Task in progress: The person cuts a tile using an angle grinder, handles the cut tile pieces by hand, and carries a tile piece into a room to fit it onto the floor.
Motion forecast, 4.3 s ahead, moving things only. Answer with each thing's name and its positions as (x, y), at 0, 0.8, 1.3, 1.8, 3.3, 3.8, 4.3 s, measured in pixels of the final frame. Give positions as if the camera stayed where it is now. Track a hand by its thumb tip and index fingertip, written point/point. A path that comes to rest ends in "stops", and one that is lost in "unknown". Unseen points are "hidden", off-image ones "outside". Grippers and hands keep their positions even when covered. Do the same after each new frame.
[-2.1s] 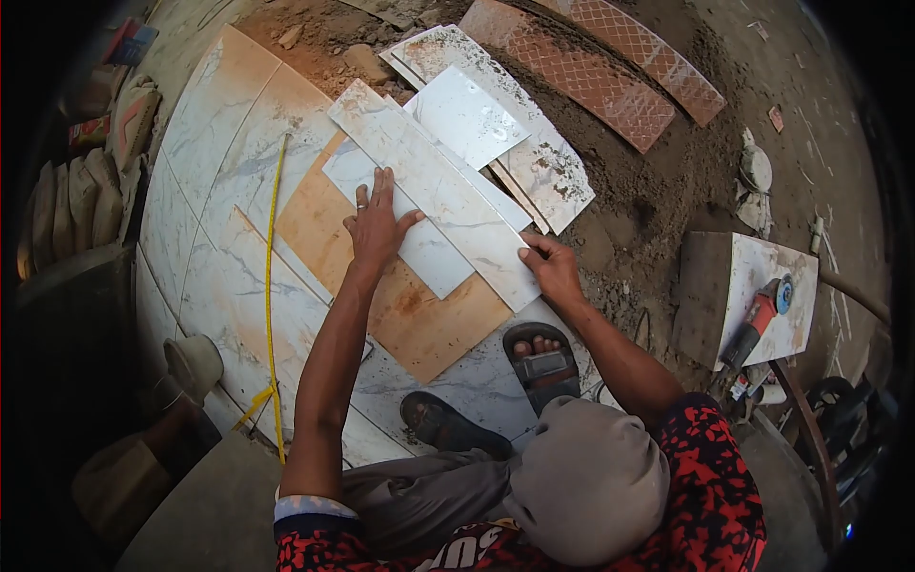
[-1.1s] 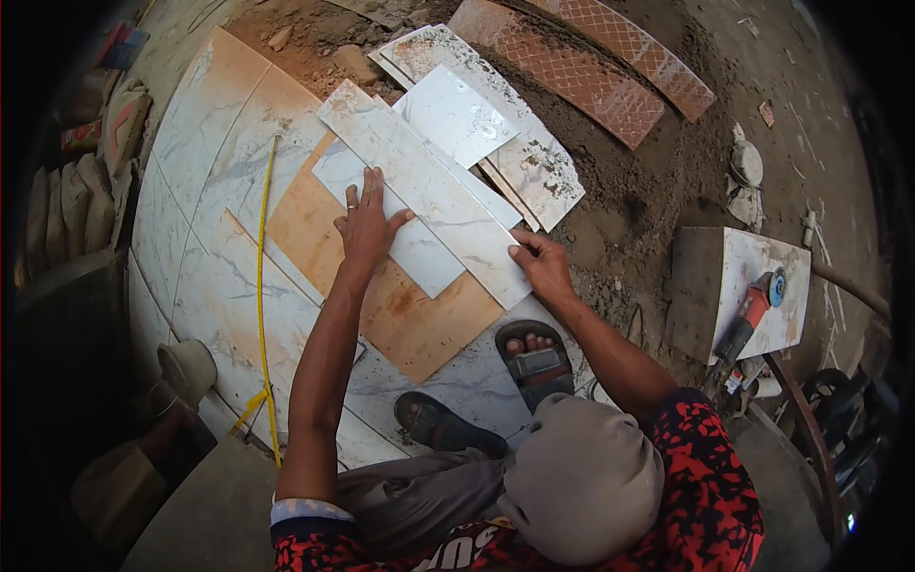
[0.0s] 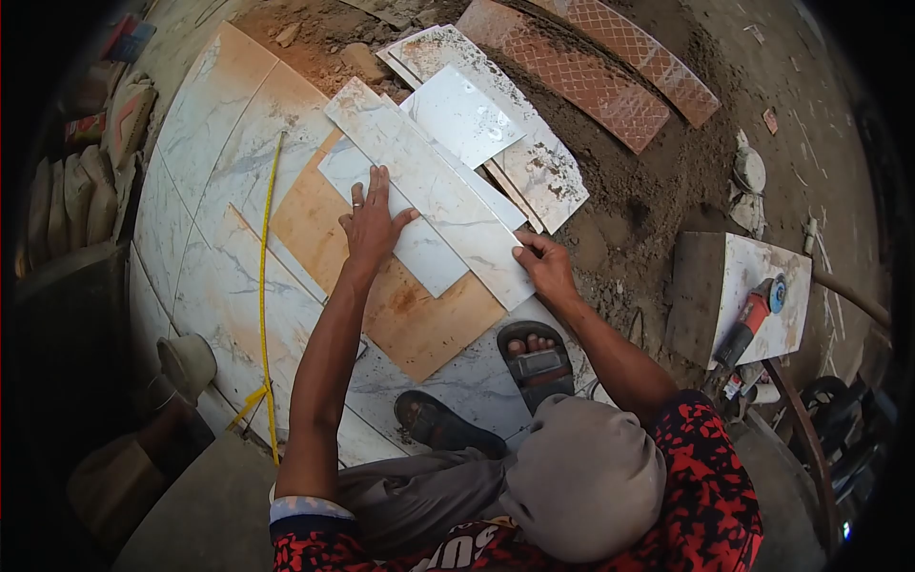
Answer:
red angle grinder: (752, 316) (752, 316) (752, 316) hidden (738, 304) (504, 271) (528, 260)
right hand: (515, 251)/(513, 238) (528, 243)/(536, 217) (568, 514)/(500, 522) (548, 517)/(578, 505) (719, 325)/(728, 319) (521, 354)/(515, 288) (534, 346)/(525, 307)

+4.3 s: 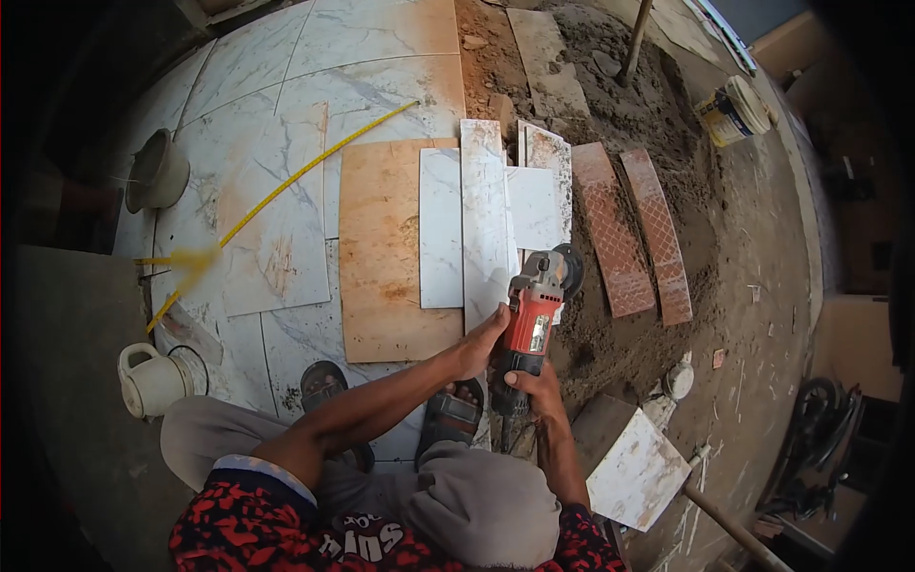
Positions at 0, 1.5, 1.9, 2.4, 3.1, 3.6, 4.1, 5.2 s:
left hand: (505, 306)/(534, 312) (503, 308)/(544, 326) (500, 307)/(539, 325) (500, 311)/(537, 336) (496, 308)/(537, 326) (496, 308)/(536, 329) (494, 306)/(532, 324) (493, 297)/(530, 319)

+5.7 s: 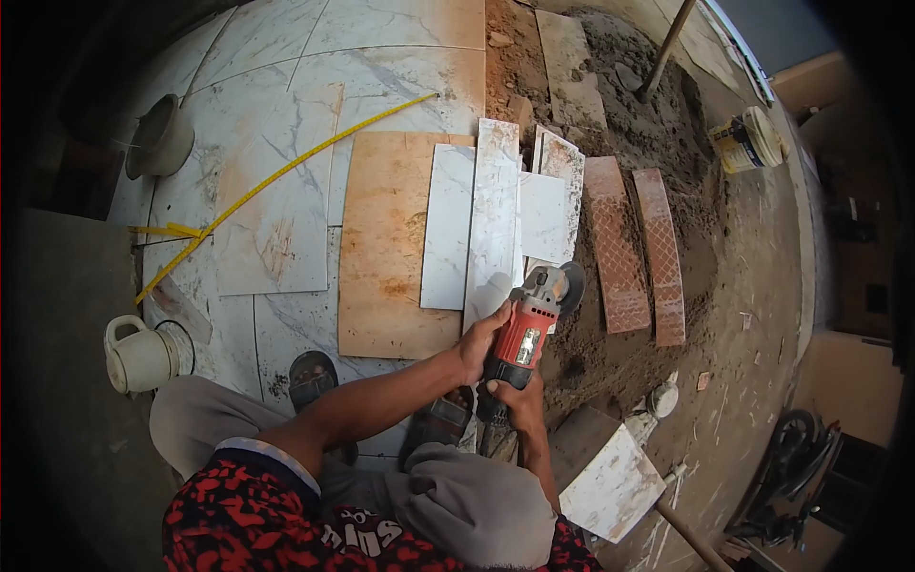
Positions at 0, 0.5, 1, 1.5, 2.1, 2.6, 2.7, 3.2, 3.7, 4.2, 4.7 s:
red angle grinder: (523, 336) (550, 281) (514, 182) (511, 175) (506, 174) (506, 174) (506, 175) (505, 181) (505, 188) (507, 197) (509, 206)
long narrow white marble tile strip: (493, 232) (498, 240) (479, 267) (475, 263) (480, 262) (478, 262) (476, 262) (473, 264) stops
left hand: (507, 297)/(541, 318) (491, 245)/(488, 196) (467, 245)/(489, 190) stops
right hand: (491, 385)/(504, 358) (525, 324)/(536, 301) (493, 221)/(496, 213) (494, 208)/(493, 202) (489, 207)/(489, 204) (489, 209)/(489, 208) (489, 209)/(489, 209) (489, 215)/(491, 214) (491, 224)/(491, 221) (492, 233)/(491, 232) (491, 243)/(492, 241)

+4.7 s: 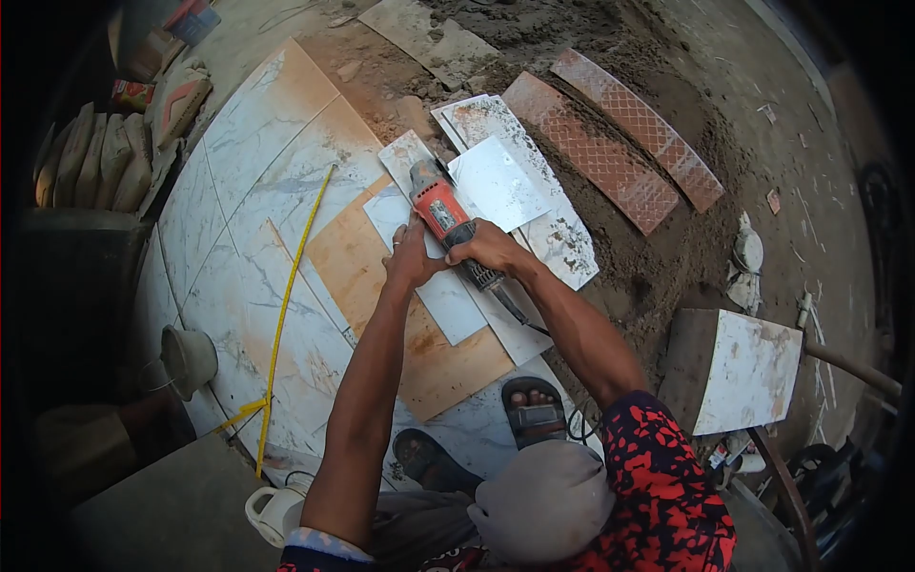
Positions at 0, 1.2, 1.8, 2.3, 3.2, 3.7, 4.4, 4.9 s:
red angle grinder: (445, 214) (460, 237) (464, 244) (469, 252) (480, 268) (487, 277) (494, 290) (499, 299)
long narrow white marble tile strip: (469, 282) (444, 241) (441, 238) (441, 235) (445, 230) (448, 231) (453, 235) (455, 237)
right hand: (454, 260)/(459, 253) (468, 285)/(472, 269) (474, 294)/(478, 274) (478, 303)/(484, 278) (490, 320)/(495, 297) (496, 331)/(503, 303) (506, 345)/(509, 318) (512, 350)/(514, 321)

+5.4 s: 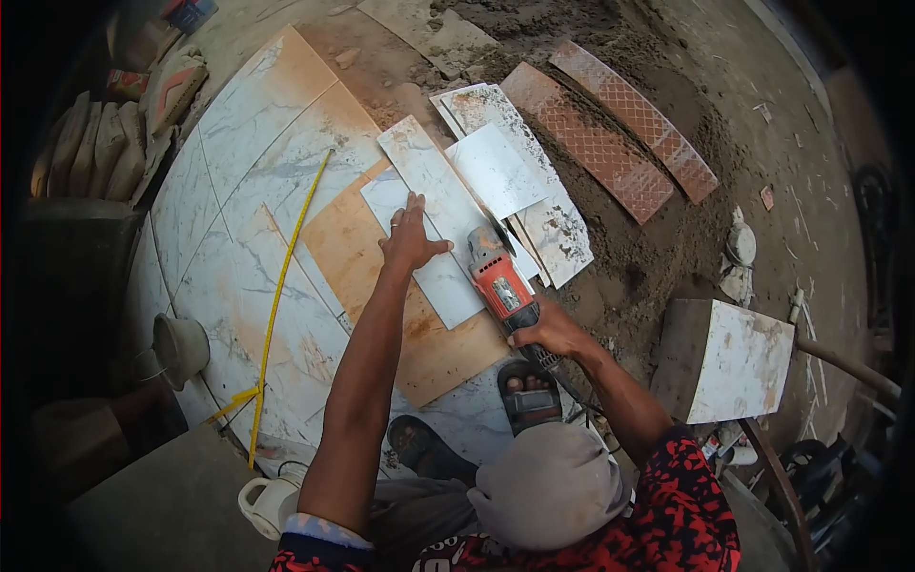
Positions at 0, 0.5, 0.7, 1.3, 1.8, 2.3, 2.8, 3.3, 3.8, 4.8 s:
red angle grinder: (503, 289) (509, 299) (513, 303) (517, 310) (522, 319) (526, 327) (534, 336) (576, 324) (534, 260) (423, 170)
long narrow white marble tile strip: (455, 220) (454, 220) (455, 221) (455, 222) (456, 224) (458, 226) (459, 228) (459, 230) (406, 257) hidden
right hand: (514, 342)/(516, 315) (520, 350)/(521, 327) (522, 354)/(524, 329) (525, 363)/(525, 329) (529, 372)/(530, 334) (534, 381)/(534, 342) (541, 390)/(540, 352) (572, 383)/(577, 352) (539, 314)/(542, 285) (429, 211)/(437, 198)

